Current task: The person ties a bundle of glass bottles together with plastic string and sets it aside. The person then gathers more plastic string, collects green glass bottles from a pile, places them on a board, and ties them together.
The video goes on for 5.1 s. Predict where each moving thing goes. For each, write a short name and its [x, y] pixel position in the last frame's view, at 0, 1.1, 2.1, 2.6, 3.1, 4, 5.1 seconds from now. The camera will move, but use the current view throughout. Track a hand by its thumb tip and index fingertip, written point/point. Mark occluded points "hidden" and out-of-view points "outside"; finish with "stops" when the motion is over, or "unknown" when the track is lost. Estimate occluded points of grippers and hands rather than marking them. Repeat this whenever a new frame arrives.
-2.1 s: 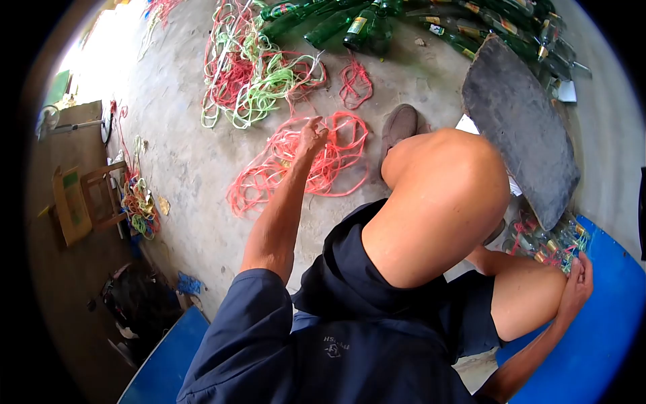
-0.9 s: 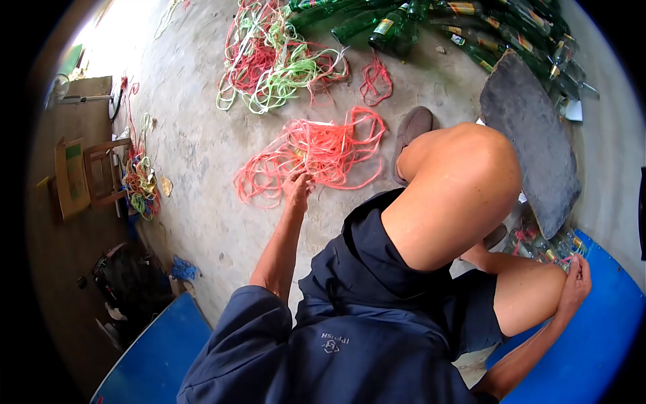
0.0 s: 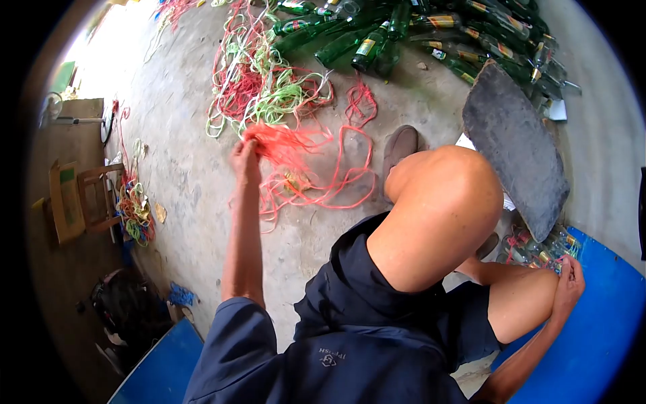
tangle of red plastic string: [288, 157] [284, 104] [276, 103] [271, 99] [279, 95] stops
plain green glass bottle: [387, 58] [387, 58] [387, 58] [387, 58] [387, 58] [387, 58] [402, 60]
left hand: [253, 139]/[252, 136] [326, 191]/[319, 166] [196, 100]/[196, 96] [291, 126]/[283, 118] unknown
right hand: [567, 261]/[567, 257] [567, 262]/[567, 258] [568, 263]/[566, 262] [568, 274]/[566, 271] [568, 272]/[567, 269] [570, 267]/[571, 263] [572, 266]/[573, 266]

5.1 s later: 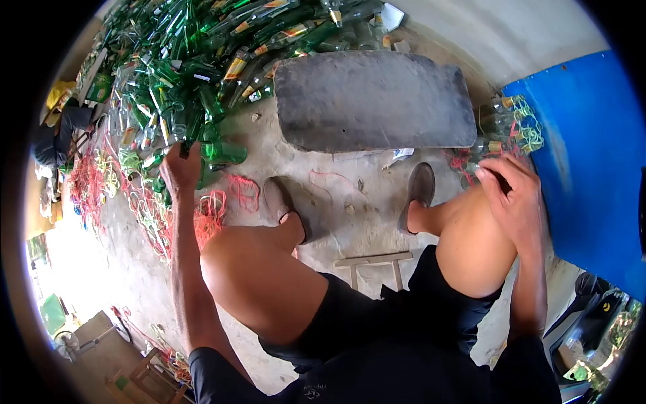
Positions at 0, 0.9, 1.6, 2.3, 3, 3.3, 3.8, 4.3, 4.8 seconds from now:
plain green glass bottle: [217, 153] [388, 76] [418, 50] [432, 56] [430, 54] [427, 56] [424, 55] [425, 60] [425, 60]
green bottle with body and neck labels: [211, 146] [211, 146] [211, 146] [211, 146] [211, 146] [211, 146] [211, 146] [211, 140] [222, 160]
left hand: [195, 143]/[187, 147] [412, 33]/[382, 32] [318, 11]/[312, 12] [321, 28]/[311, 30] [273, 14]/[265, 21] [131, 70]/[137, 68] [209, 158]/[196, 155] [221, 153]/[206, 153] [232, 171]/[228, 177]
right hand: [484, 170]/[487, 165] [388, 57]/[389, 32] [416, 34]/[429, 36] [433, 36]/[448, 36] [432, 36]/[445, 42] [428, 37]/[441, 42] [437, 42]/[448, 43] [444, 49]/[451, 46] [448, 82]/[458, 68]

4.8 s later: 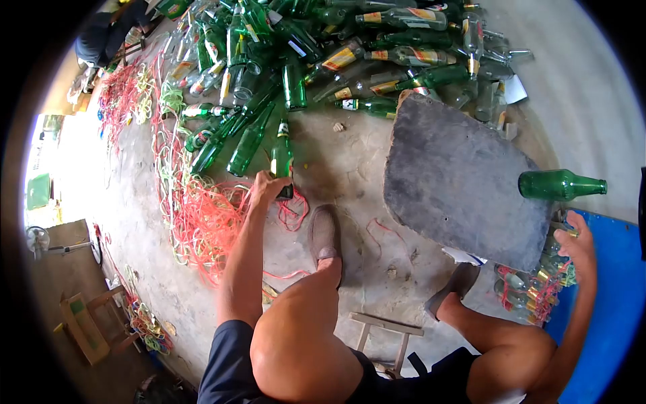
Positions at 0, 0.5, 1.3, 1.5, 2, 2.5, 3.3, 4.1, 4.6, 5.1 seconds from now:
green bottle with body and neck labels: [282, 160] [367, 169] [574, 210] [563, 198] [550, 180] [544, 176] [545, 179] [542, 175] stops
left hand: [289, 180]/[280, 182] [361, 234]/[349, 185] [542, 237]/[545, 179] [576, 282]/[575, 241] [567, 280]/[568, 245] [561, 287]/[565, 254] [553, 226]/[544, 183] [332, 58]/[316, 49] [295, 115]/[281, 110] [303, 101]/[284, 100]
right hand: [560, 232]/[569, 214] [555, 241]/[550, 214] [611, 205]/[601, 205] [598, 189]/[592, 194] [577, 171]/[575, 175] [569, 163]/[569, 177] [575, 168]/[572, 182] [565, 182]/[571, 186] [548, 253]/[557, 247] [531, 261]/[535, 247]

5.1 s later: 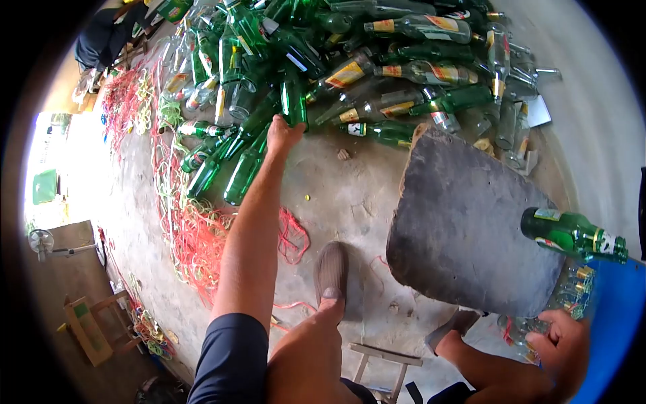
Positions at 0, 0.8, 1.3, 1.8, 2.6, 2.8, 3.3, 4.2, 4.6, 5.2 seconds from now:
plain green glass bottle: [293, 101] [302, 131] [350, 214] [544, 344] [575, 274] [563, 234] [559, 215] [560, 212] [560, 214] [559, 207]
left hand: [303, 124]/[283, 121] [309, 150]/[305, 154] [347, 284]/[346, 244] [458, 373]/[491, 309] [570, 290]/[587, 247] [566, 270]/[581, 224] [566, 249]/[574, 207] [566, 249]/[578, 200] [567, 251]/[580, 201] [557, 250]/[570, 191]
right hand: [534, 339]/[541, 325] [542, 339]/[548, 321] [544, 373]/[560, 356] unknown

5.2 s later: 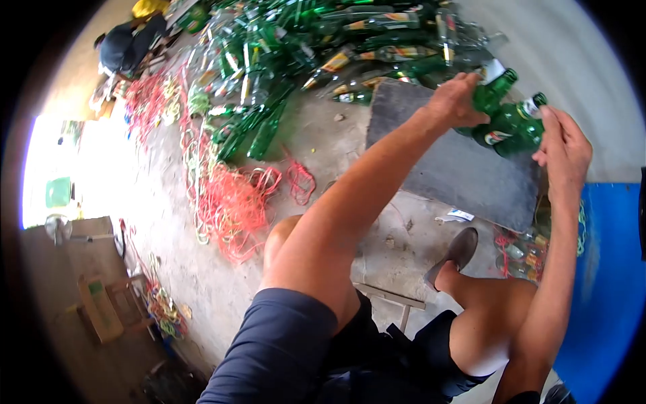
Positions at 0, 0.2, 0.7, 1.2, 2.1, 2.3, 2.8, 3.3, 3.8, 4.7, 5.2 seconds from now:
plain green glass bottle: [265, 134] [265, 134] [265, 134] [272, 127] [423, 146] [484, 163] [535, 181] [528, 170] stops
left hand: [485, 121]/[477, 79] [459, 105]/[452, 71] [274, 141]/[264, 132] [272, 149]/[259, 139] [375, 179]/[388, 127] [431, 188]/[452, 142] [475, 179]/[479, 140] [466, 182]/[474, 153] [460, 173]/[471, 146] [450, 174]/[459, 150] [410, 181]/[416, 163]
right hand: [544, 110]/[539, 110] [540, 109]/[536, 108] [535, 133]/[532, 129] [530, 144]/[527, 140] [500, 150]/[494, 133] [547, 149]/[537, 152] [564, 162]/[563, 171] [553, 153]/[557, 165] [556, 153]/[558, 165] [554, 149]/[557, 163] [550, 152]/[556, 166]

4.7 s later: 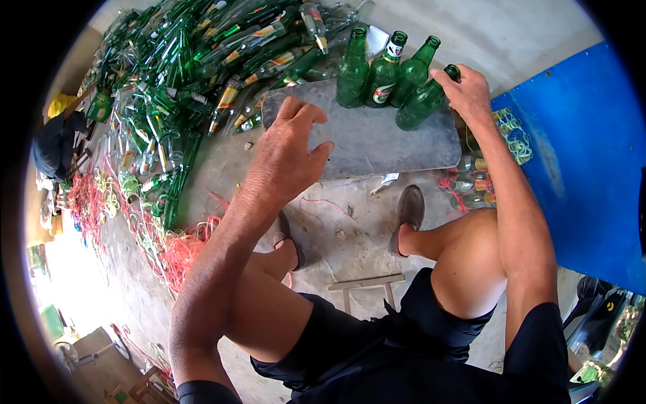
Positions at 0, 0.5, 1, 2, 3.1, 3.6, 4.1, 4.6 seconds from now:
green bottle with white neck label: [250, 122] [250, 122] [250, 122] [260, 120] [212, 164] [350, 122] [396, 126] [388, 105]
left hand: [324, 146]/[320, 122] [303, 170]/[302, 153] [237, 166]/[235, 156] [250, 142]/[250, 135] [181, 182]/[182, 192] [317, 99]/[296, 96] [392, 96]/[369, 88] [342, 77]/[329, 73]
right hand: [433, 72]/[447, 83] [429, 77]/[444, 86] [456, 121]/[466, 112] [463, 126]/[463, 115] [440, 127]/[451, 109] [377, 130]/[380, 99] [382, 103]/[384, 96] [384, 89]/[397, 82]

